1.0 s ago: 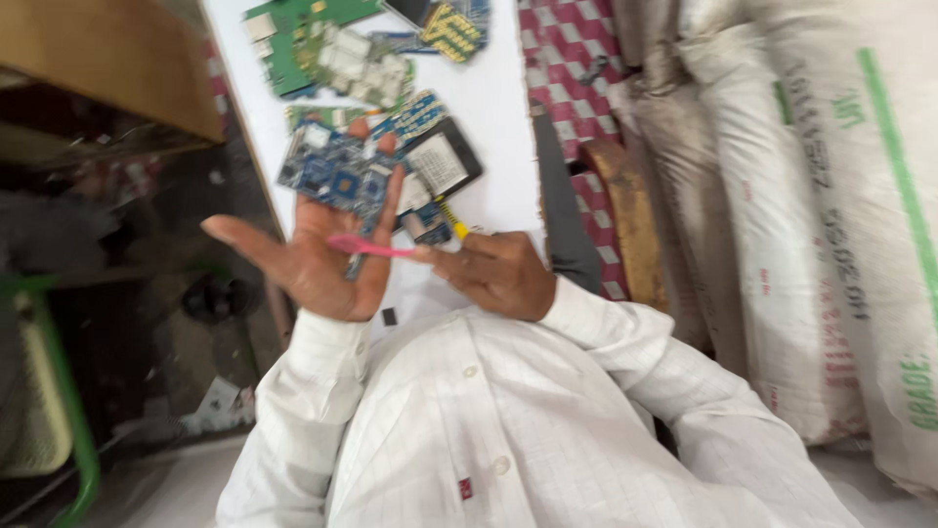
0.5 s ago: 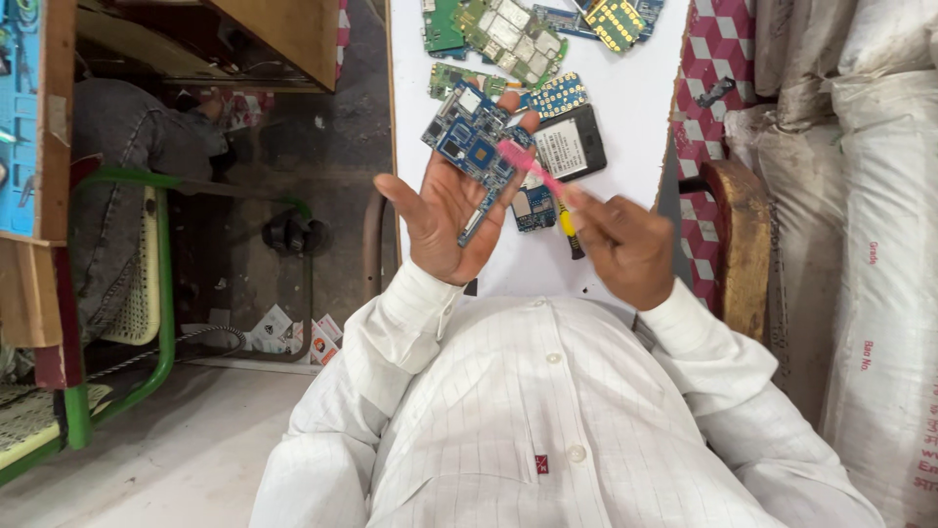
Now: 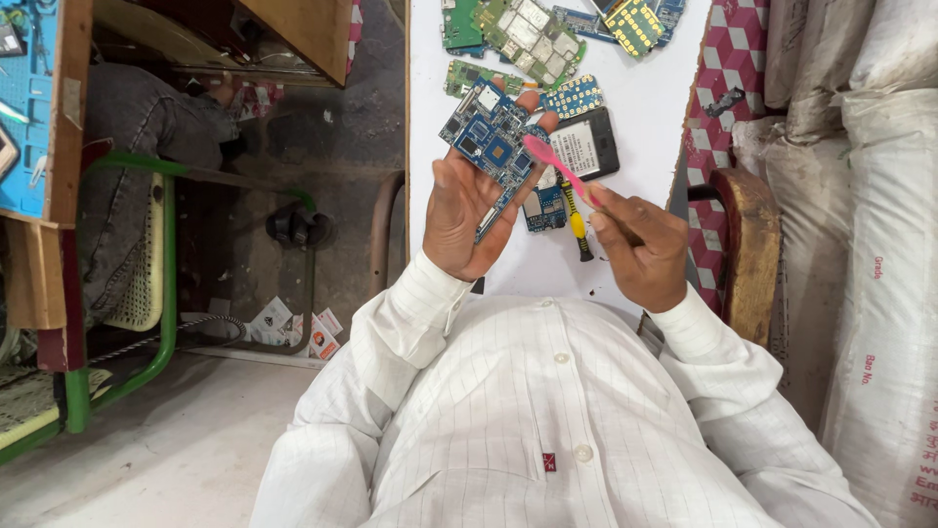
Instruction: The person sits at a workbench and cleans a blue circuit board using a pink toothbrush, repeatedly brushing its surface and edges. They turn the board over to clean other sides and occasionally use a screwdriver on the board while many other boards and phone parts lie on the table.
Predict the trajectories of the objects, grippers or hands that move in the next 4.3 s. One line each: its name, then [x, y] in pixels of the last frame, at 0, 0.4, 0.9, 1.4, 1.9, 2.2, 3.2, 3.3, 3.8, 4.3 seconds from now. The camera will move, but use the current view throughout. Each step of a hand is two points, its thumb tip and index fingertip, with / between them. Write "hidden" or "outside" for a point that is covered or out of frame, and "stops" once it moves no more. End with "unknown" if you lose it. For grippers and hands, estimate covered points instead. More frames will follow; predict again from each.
blue circuit board: [494, 142] [493, 143] [525, 173] [529, 169] [527, 169] [539, 172] [548, 185] [555, 188] [576, 181] [571, 187]
pink toothbrush: [569, 176] [581, 169] [583, 170] [534, 221] [543, 220] [548, 207] hidden hidden [592, 135] [592, 141]
left hand: [434, 156]/[494, 88] [430, 122]/[494, 81] [462, 138]/[549, 119] [461, 142]/[540, 119] [461, 141]/[538, 116] [476, 148]/[550, 123] [497, 162]/[535, 118] [502, 164]/[541, 122] [518, 168]/[539, 154] [546, 195]/[539, 155]
right hand: [597, 215]/[601, 181] [607, 213]/[609, 182] [604, 212]/[607, 179] [566, 242]/[560, 214] [573, 244]/[570, 217] [577, 235]/[577, 206] [566, 239]/[564, 241] [572, 234]/[574, 246] [601, 221]/[607, 237] [590, 228]/[608, 238]

